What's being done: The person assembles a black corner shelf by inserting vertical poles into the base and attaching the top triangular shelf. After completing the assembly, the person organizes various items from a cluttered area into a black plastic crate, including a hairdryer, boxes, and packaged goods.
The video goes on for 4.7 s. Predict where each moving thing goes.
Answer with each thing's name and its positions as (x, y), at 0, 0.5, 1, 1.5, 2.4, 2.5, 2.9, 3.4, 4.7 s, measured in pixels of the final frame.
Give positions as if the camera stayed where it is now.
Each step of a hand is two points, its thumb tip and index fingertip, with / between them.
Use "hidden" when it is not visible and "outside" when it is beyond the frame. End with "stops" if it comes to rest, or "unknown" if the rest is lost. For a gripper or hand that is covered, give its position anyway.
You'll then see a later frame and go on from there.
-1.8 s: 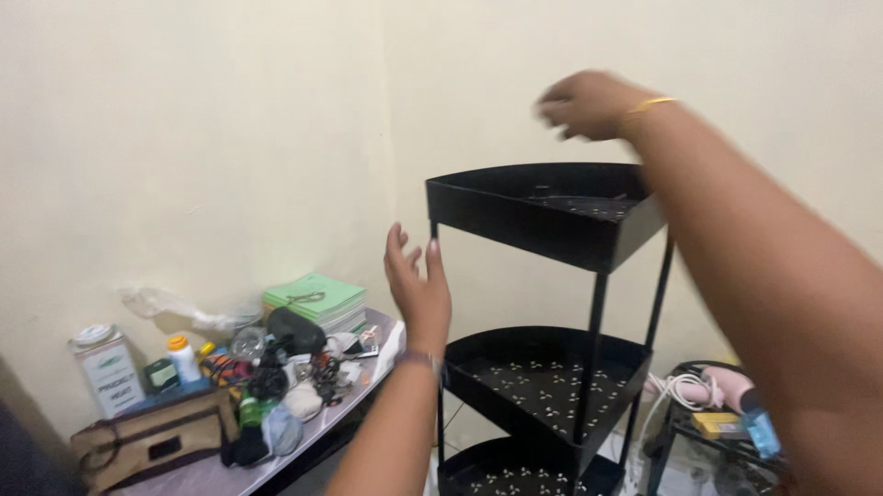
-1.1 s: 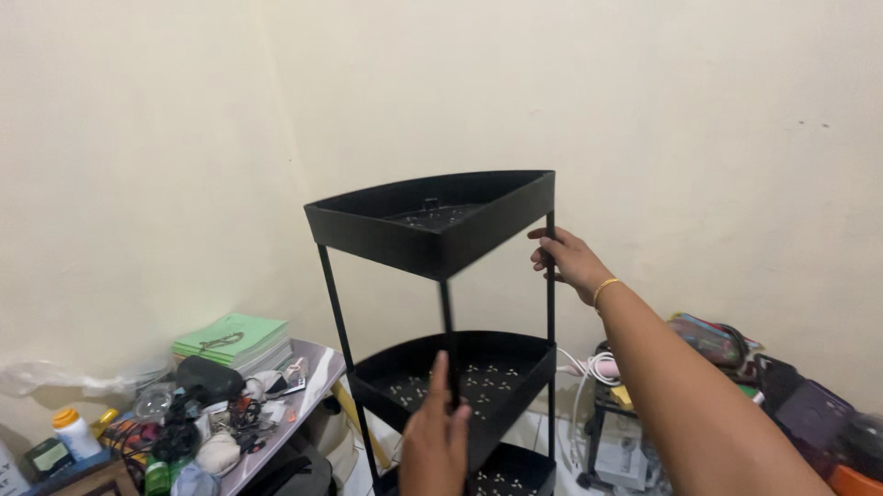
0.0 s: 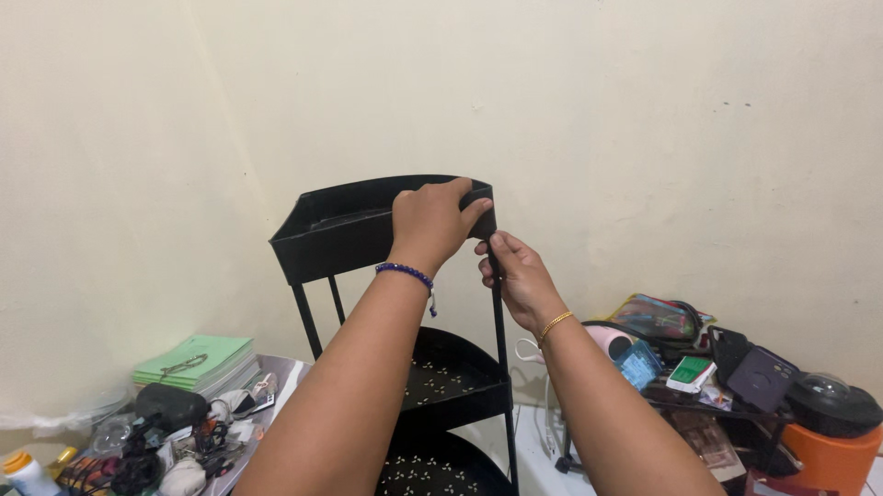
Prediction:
left hand: (489, 202)/(467, 198) (490, 207)/(468, 200) (490, 205)/(472, 197) (490, 205)/(472, 199) (506, 189)/(482, 195) (507, 190)/(482, 196) (507, 190)/(481, 197) (508, 189)/(482, 199) (251, 258)/(225, 235)
right hand: (495, 235)/(482, 243) (496, 233)/(479, 240) (502, 226)/(479, 230) (504, 217)/(484, 203) (478, 247)/(487, 275) (474, 247)/(484, 277) (481, 249)/(486, 275) (489, 247)/(488, 285) (498, 277)/(508, 268)

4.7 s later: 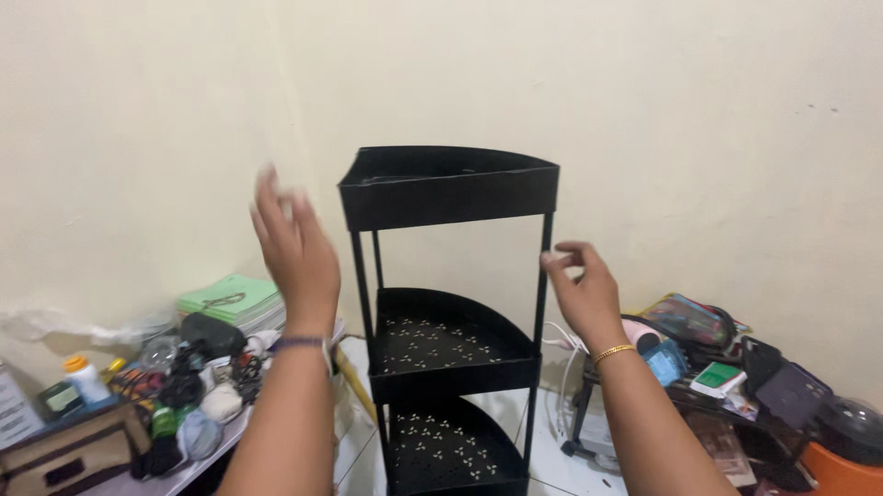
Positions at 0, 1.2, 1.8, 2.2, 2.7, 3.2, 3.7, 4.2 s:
black tiered corner shelf: (448, 338) (471, 368) (474, 360) (456, 364) (464, 355) (462, 353) (469, 359) (458, 362)
left hand: (313, 204)/(290, 177) (555, 178)/(550, 166) (562, 197)/(553, 190) (414, 137)/(410, 126) (345, 186)/(374, 191) (343, 189)/(364, 186) (341, 201)/(360, 199) (346, 167)/(347, 171)
right hand: (548, 258)/(558, 251) (547, 273)/(535, 304) (559, 264)/(554, 311) (521, 294)/(535, 284) (330, 293)/(336, 329) (337, 292)/(341, 328) (346, 290)/(355, 334) (512, 146)/(498, 151)

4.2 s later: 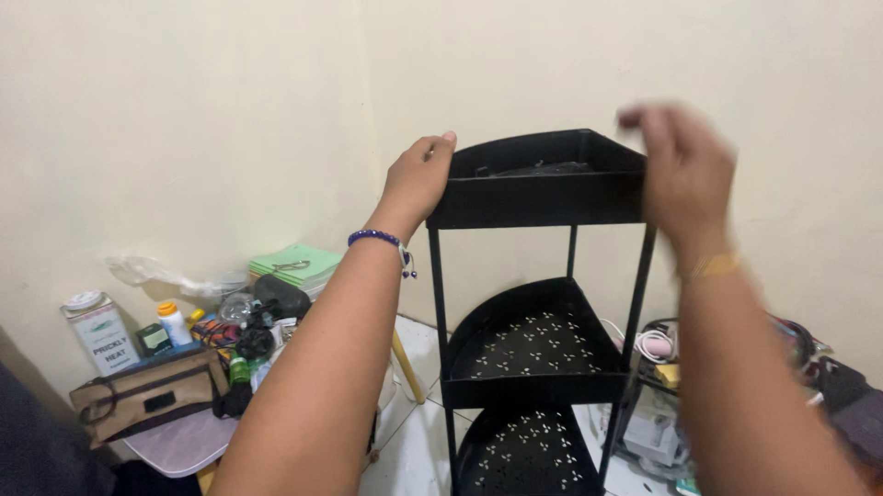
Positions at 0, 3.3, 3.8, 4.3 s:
black tiered corner shelf: (535, 338) (537, 331) (550, 332) (547, 323)
left hand: (449, 137)/(443, 142) (517, 156)/(513, 138) (514, 161)/(511, 139) (516, 176)/(507, 146)

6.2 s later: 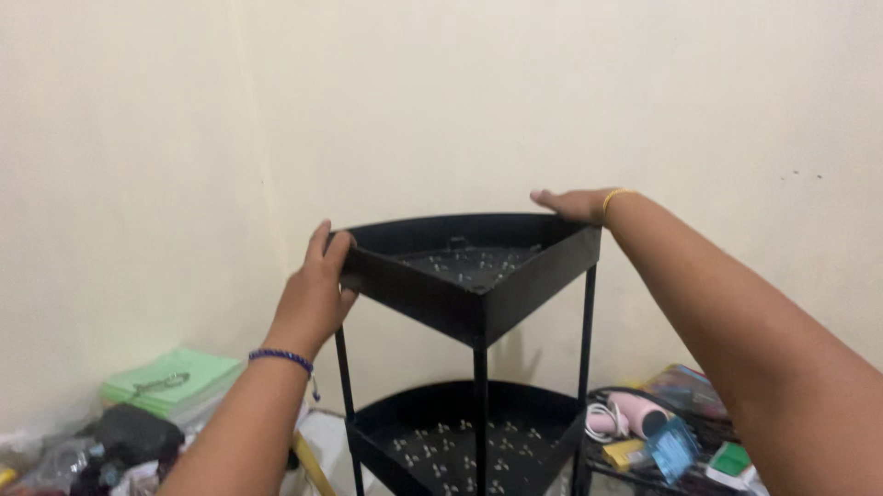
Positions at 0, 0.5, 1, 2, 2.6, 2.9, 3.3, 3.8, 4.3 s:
black tiered corner shelf: (469, 406) (464, 408) (476, 410) (464, 408) (464, 409) (467, 406) (460, 418) (470, 452) (469, 460)
left hand: (347, 282)/(345, 239) (346, 288)/(347, 241) (322, 103)/(301, 64) (385, 194)/(365, 177) (376, 181)/(362, 168) (370, 182)/(358, 174) (365, 189)/(353, 191) (359, 192)/(343, 192) (324, 220)/(296, 210)
right hand: (525, 197)/(546, 204) (521, 187)/(540, 194) (481, 226)/(500, 228) (466, 209)/(475, 214) (526, 142)/(539, 139) (509, 192)/(544, 185) (496, 117)/(510, 116) (392, 201)/(391, 148) (543, 226)/(532, 208)

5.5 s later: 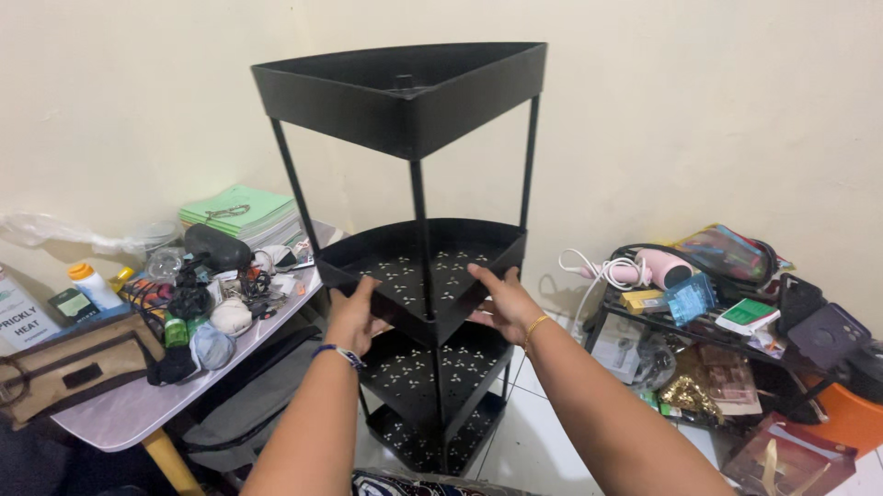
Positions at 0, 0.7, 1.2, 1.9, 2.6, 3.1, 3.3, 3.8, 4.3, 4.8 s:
black tiered corner shelf: (425, 282) (413, 283) (465, 250) (504, 194) (495, 187) (495, 186) (484, 196) stops
purple phone case: (828, 335) (828, 335) (828, 335) (828, 335) (828, 335) (828, 335) (828, 335) (828, 335) (828, 335) (801, 350)
left hand: (377, 280)/(347, 282) (394, 287)/(376, 287) (443, 247)/(431, 253) (496, 194)/(450, 217) (485, 181)/(449, 197) (471, 181)/(443, 196) (469, 207)/(444, 215) (529, 269)/(522, 257) (633, 312)/(624, 295) (620, 309)/(618, 298)
right hand: (475, 272)/(514, 271) (448, 282)/(452, 286) (501, 249)/(499, 257) (542, 192)/(535, 207) (531, 181)/(524, 193) (525, 180)/(517, 190) (539, 196)/(530, 203) (638, 299)/(628, 297) (772, 364)/(763, 348) (805, 369)/(843, 396)

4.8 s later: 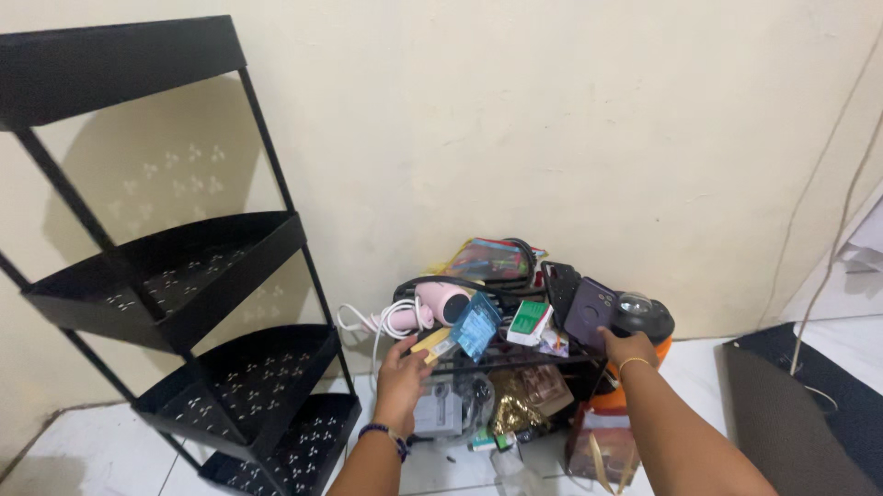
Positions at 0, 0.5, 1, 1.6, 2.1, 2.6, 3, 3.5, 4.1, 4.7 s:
purple phone case: (590, 311) (612, 289) (565, 270) hidden hidden hidden hidden hidden hidden hidden
black phone case: (560, 289) (560, 289) (554, 276) (645, 281) outside hidden hidden hidden hidden hidden
colorful mesh pouch with black strap: (488, 260) (488, 260) (488, 260) (488, 260) (488, 260) (488, 260) (488, 260) (485, 258) (488, 241) (428, 245)
left hand: (419, 355)/(416, 338) (419, 355)/(421, 337) (425, 346)/(426, 328) (438, 318)/(439, 303) (484, 342)/(488, 326) (457, 328)/(461, 312) (414, 309)/(417, 293) (402, 324)/(401, 307) (459, 355)/(421, 287) (426, 339)/(415, 305)
right hand: (598, 328)/(631, 338) (633, 286)/(640, 281) (546, 287)/(570, 271) (659, 288)/(667, 273) (800, 476)/(814, 491) (700, 354)/(710, 352) (495, 303)/(512, 231) (505, 281)/(504, 242) (512, 249)/(518, 237) (449, 240)/(436, 229)

